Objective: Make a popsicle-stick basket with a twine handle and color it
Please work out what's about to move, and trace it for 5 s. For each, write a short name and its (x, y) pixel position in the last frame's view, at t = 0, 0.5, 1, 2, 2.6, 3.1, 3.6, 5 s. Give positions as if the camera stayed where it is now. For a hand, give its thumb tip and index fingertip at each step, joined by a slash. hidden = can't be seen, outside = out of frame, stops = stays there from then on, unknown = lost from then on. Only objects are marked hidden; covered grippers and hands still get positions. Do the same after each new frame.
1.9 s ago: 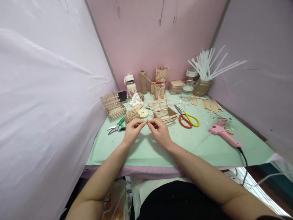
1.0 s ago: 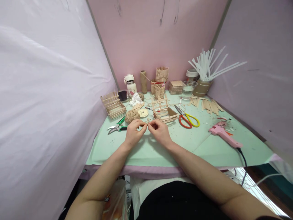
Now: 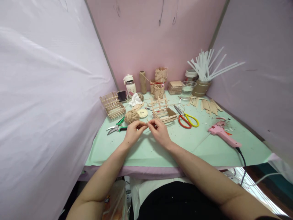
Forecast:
left hand: (147, 126)/(146, 126) (147, 125)/(146, 125) (147, 125)/(146, 126) (145, 123)/(145, 124) (146, 125)/(147, 125) (146, 125)/(147, 126) (150, 122)/(149, 119) (148, 123)/(148, 124)
right hand: (149, 123)/(149, 125) (150, 121)/(151, 123) (151, 120)/(151, 122) (149, 125)/(146, 118) (148, 122)/(149, 124) (147, 122)/(148, 123) (150, 119)/(149, 121) (150, 122)/(150, 119)

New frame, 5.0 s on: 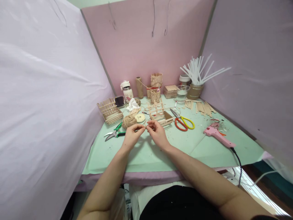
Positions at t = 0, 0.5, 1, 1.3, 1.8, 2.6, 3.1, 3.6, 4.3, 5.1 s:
right hand: (147, 126)/(147, 123) (147, 126)/(145, 128) (147, 128)/(147, 130) (147, 127)/(147, 129) (149, 124)/(149, 126) (148, 125)/(147, 127) (148, 126)/(146, 122) (148, 127)/(146, 128) stops

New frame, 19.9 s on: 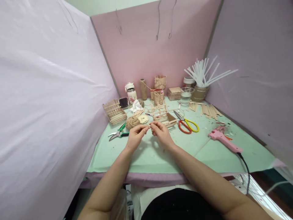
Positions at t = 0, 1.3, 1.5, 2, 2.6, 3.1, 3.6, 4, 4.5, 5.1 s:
left hand: (148, 128)/(149, 129) (148, 128)/(149, 131) (148, 128)/(149, 130) (148, 129)/(150, 129) (147, 129)/(149, 128) (147, 128)/(148, 130) (147, 127)/(147, 127) (148, 127)/(147, 127) (148, 128)/(145, 125) (148, 127)/(144, 123)

